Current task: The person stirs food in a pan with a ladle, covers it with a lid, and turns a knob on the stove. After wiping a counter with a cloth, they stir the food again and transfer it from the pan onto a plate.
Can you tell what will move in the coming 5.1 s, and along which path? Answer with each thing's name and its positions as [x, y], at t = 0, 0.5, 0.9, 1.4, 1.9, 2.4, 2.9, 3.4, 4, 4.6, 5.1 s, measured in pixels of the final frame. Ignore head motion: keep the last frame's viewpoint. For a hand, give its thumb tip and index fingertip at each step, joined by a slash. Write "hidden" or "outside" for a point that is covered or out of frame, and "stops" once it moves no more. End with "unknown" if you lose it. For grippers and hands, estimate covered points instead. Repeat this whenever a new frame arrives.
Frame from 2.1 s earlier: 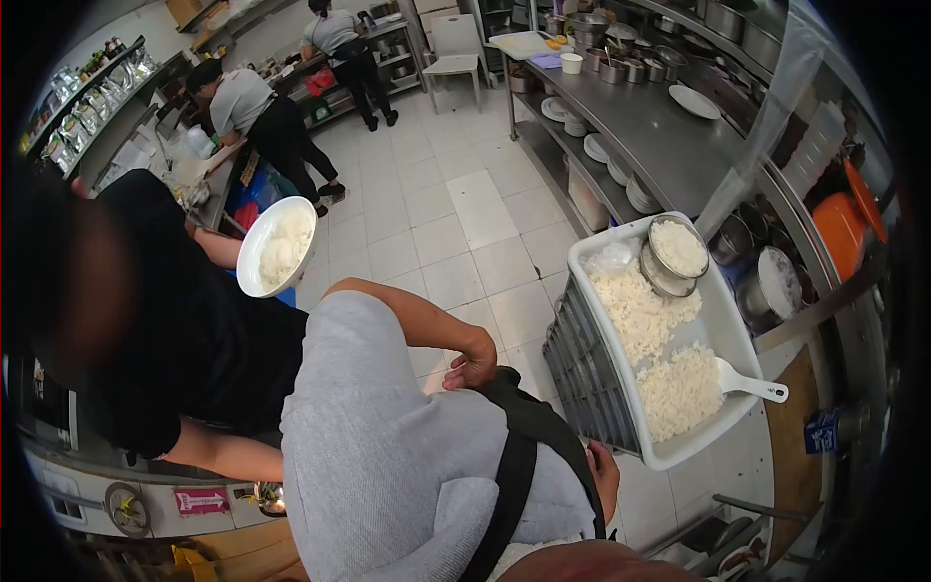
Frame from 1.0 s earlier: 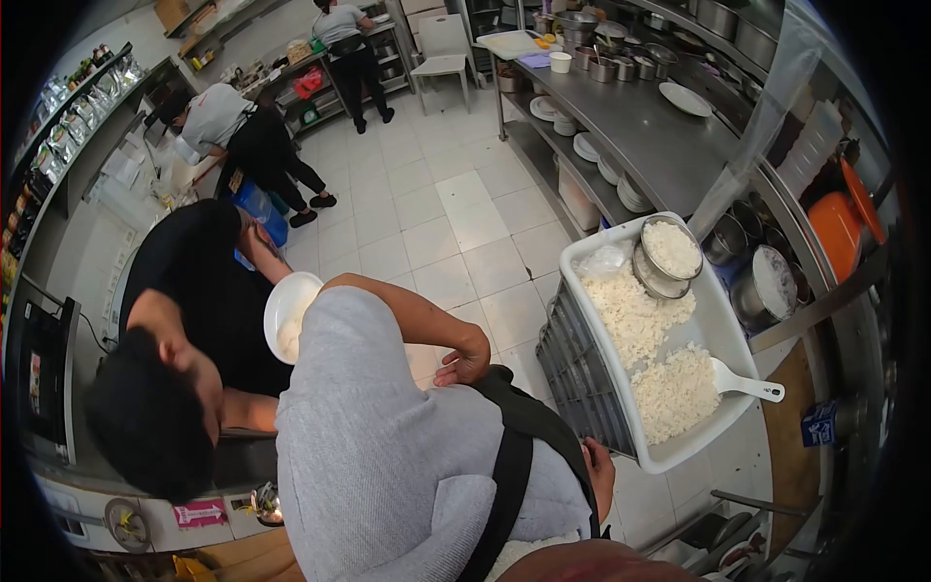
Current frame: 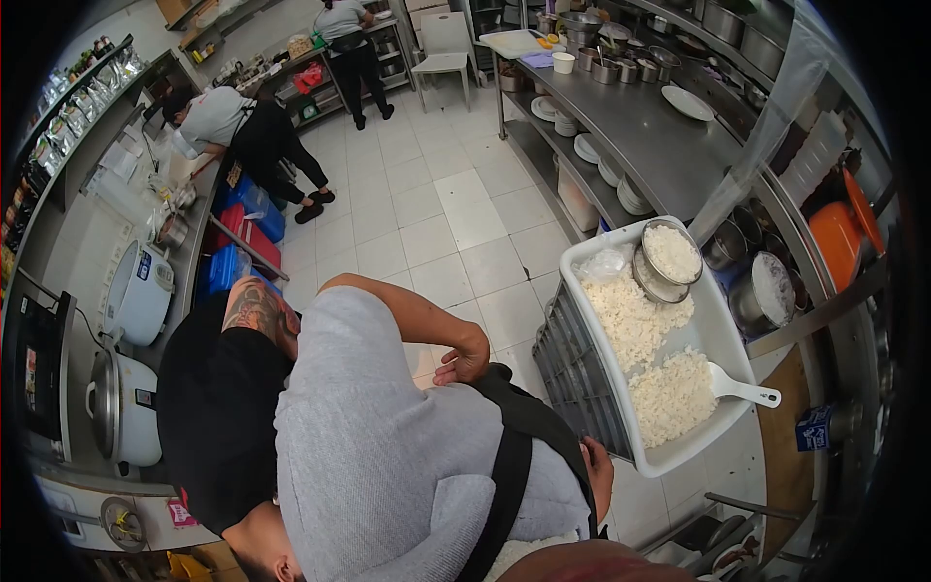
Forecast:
left hand: [438, 383]/[441, 389] [435, 387]/[435, 388] [436, 389]/[435, 391] [459, 387]/[458, 385] [503, 384]/[496, 379] [496, 373]/[490, 373] [484, 374]/[482, 372] [430, 378]/[422, 377] [493, 391]/[491, 385] [495, 375]/[490, 373] [570, 482]/[567, 474]
right hand: [584, 446]/[587, 441] [581, 448]/[586, 442] [579, 452]/[584, 445] [579, 451]/[584, 444] [580, 446]/[584, 439] [581, 447]/[584, 440] [580, 451]/[585, 443] [582, 465]/[589, 457] [582, 463]/[589, 456] [580, 494]/[576, 493] [594, 575]/[584, 572]

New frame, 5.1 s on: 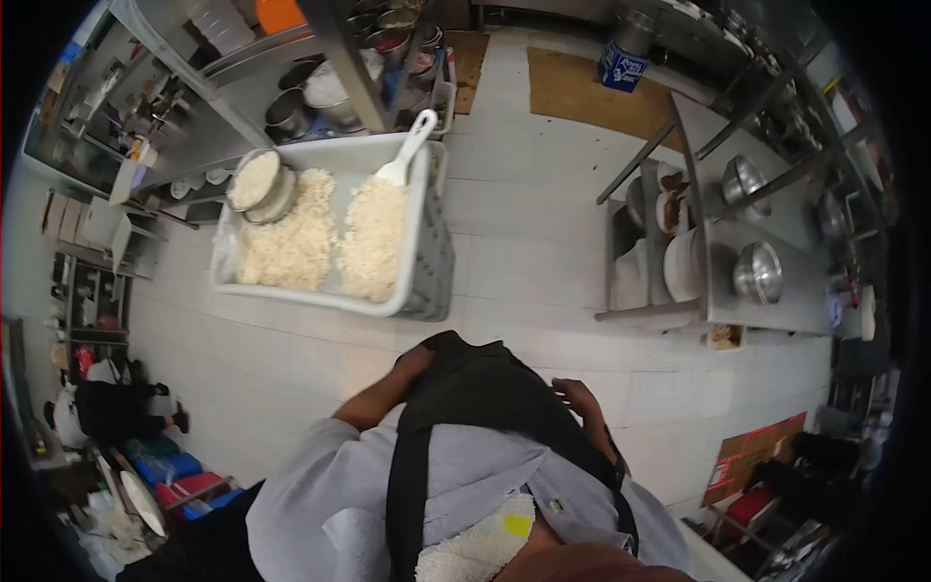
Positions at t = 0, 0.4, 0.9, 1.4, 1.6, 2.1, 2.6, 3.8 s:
left hand: [434, 358]/[429, 354] [518, 276]/[512, 279] [544, 98]/[540, 102] [498, 97]/[499, 99] [491, 94]/[491, 96] outside [427, 17]/[428, 21] [303, 44]/[304, 46]
right hand: [551, 380]/[550, 385] [594, 241]/[583, 248] [610, 142]/[608, 149] [576, 33]/[576, 40] [546, 6]/[546, 11] [530, 7]/[534, 9] outside [316, 17]/[319, 17]

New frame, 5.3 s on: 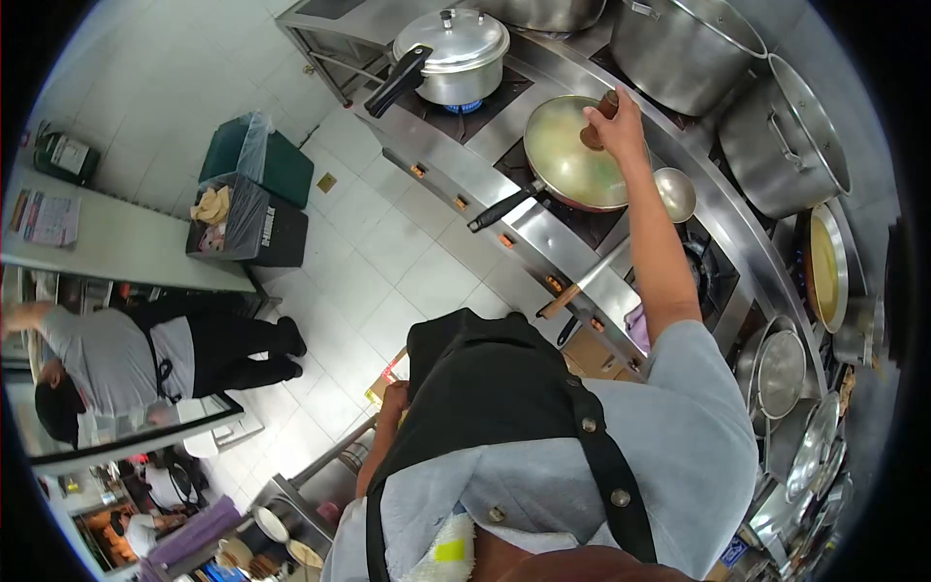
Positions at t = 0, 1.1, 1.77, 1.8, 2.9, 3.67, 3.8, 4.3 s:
glass lid with wooden handle: [582, 147] [709, 305] [698, 277] stops
steel ladle with wooden grip: [618, 250] [636, 233] [493, 139] [495, 138] [519, 153] [512, 156] [498, 129] [531, 156]
left hand: [415, 389]/[413, 386] [633, 248]/[632, 260] [467, 160]/[477, 133] [463, 161]/[473, 134] [483, 170]/[489, 173] [445, 153]/[477, 137] [427, 126]/[460, 112] [469, 157]/[497, 139]
right hand: [592, 107]/[623, 84] [746, 287]/[761, 288] [678, 273]/[684, 275] [659, 279]/[658, 277] [508, 371]/[502, 370] [509, 371]/[499, 376] [514, 362]/[505, 365] [520, 269]/[518, 274]

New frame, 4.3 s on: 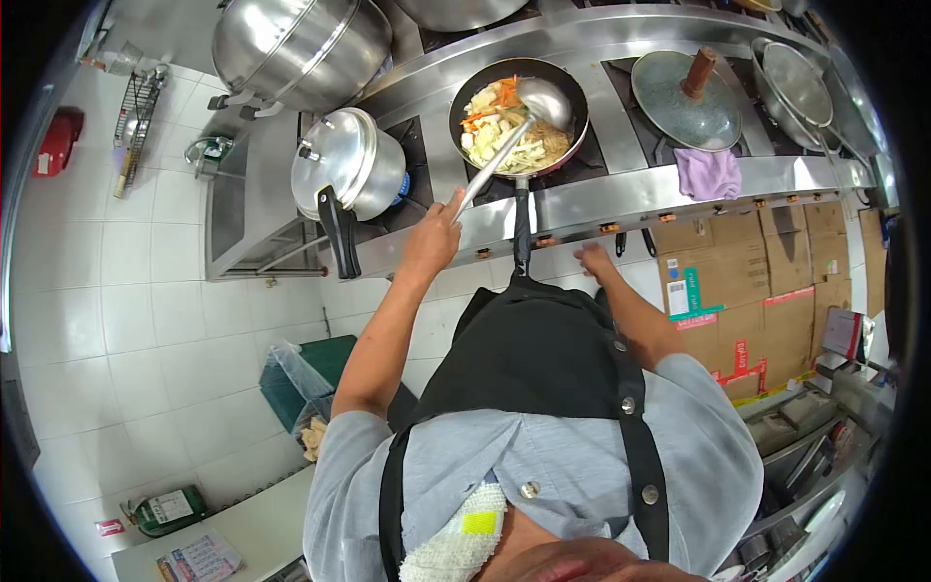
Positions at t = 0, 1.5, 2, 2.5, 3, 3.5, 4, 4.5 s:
steel ladle with wooden grip: [487, 170] [446, 226] [429, 206] [476, 184] [498, 198] [484, 200] [437, 216] [444, 213]
left hand: [453, 229]/[454, 193] [428, 291]/[433, 264] [428, 257]/[435, 242] [475, 230]/[484, 219] [503, 232]/[509, 234] [463, 234]/[485, 229] [443, 267]/[439, 240] [446, 265]/[435, 238]
right hand: [575, 249]/[578, 252] [646, 318]/[646, 322] [647, 312]/[644, 320] [641, 316]/[642, 320] [637, 315]/[639, 321] [640, 315]/[642, 320] [634, 305]/[636, 310] [639, 313]/[638, 316]

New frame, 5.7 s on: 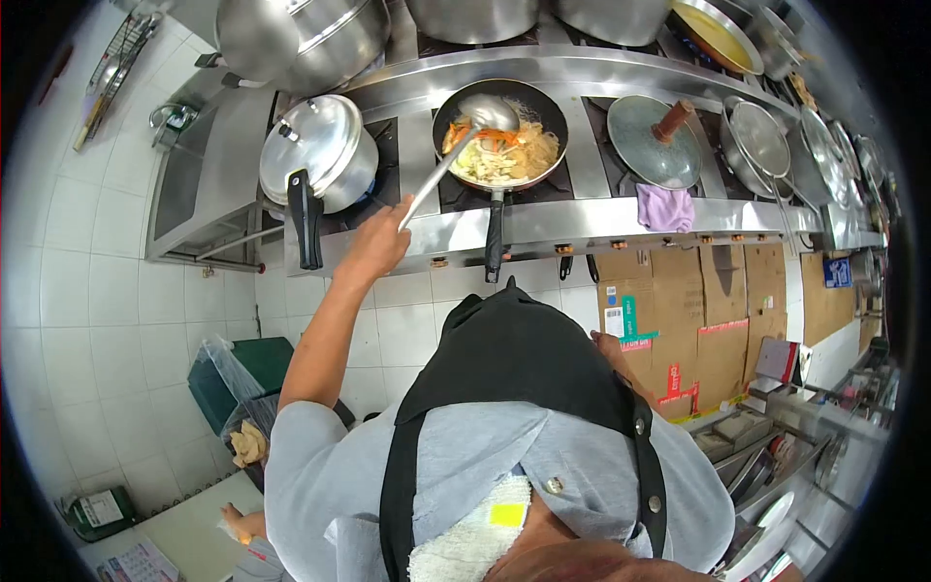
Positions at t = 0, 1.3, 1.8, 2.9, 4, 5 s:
steel ladle with wooden grip: [432, 180] [391, 158] [404, 170] [408, 200] [447, 193] [402, 186]
left hand: [406, 234]/[408, 197] [324, 186]/[341, 163] [374, 217]/[372, 191] [387, 250]/[384, 233] [426, 263]/[418, 232] [415, 208]/[409, 205]
right hand: [587, 334]/[589, 338] [585, 320]/[581, 323] [587, 342]/[584, 347] [592, 340]/[592, 345] [611, 299]/[603, 304] [666, 108]/[677, 108]

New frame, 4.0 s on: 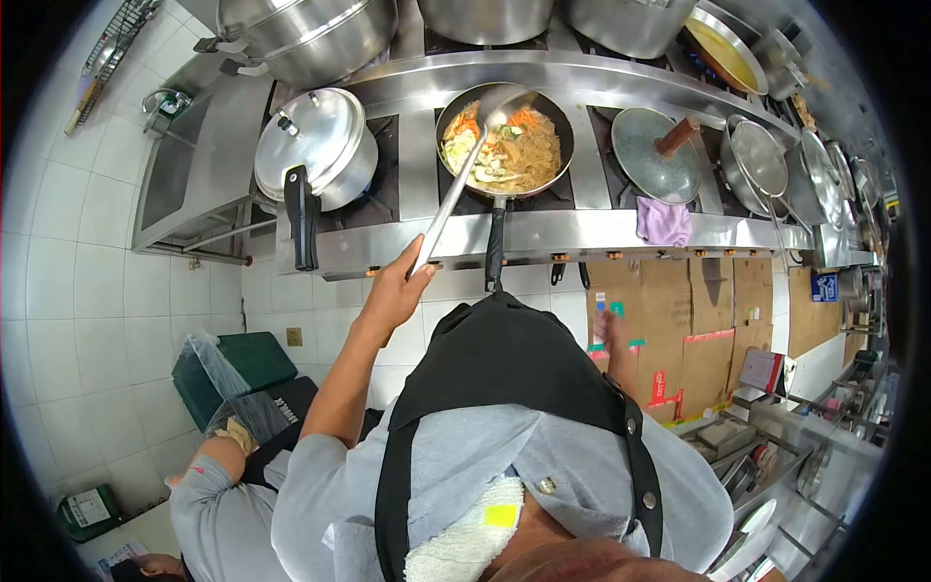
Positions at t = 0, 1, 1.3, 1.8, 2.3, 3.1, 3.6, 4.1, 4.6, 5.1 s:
glass lid with wooden handle: [656, 154] [658, 146] [695, 134] [767, 190] [746, 180] [531, 125] [496, 140] stops
steel ladle with wooden grip: [451, 198] [402, 187] stops
purple cloth: [663, 223] [663, 223] [663, 223] [688, 117] [584, 101] [600, 213] stops
left hand: [430, 271]/[423, 239] [416, 210]/[409, 207] [661, 218]/[664, 199] [693, 111]/[696, 103] [584, 98]/[582, 98] [548, 287]/[539, 269] [490, 456]/[489, 457] [473, 440]/[475, 437] [503, 451]/[505, 448] [485, 441]/[487, 437]
right hand: [605, 309]/[598, 314] [672, 124]/[682, 125] [723, 127]/[727, 123] [818, 212]/[820, 209] [790, 192]/[791, 186] [537, 83]/[539, 70] [492, 98]/[498, 85] [493, 348]/[492, 343] [495, 256]/[501, 258] [501, 252]/[504, 258]

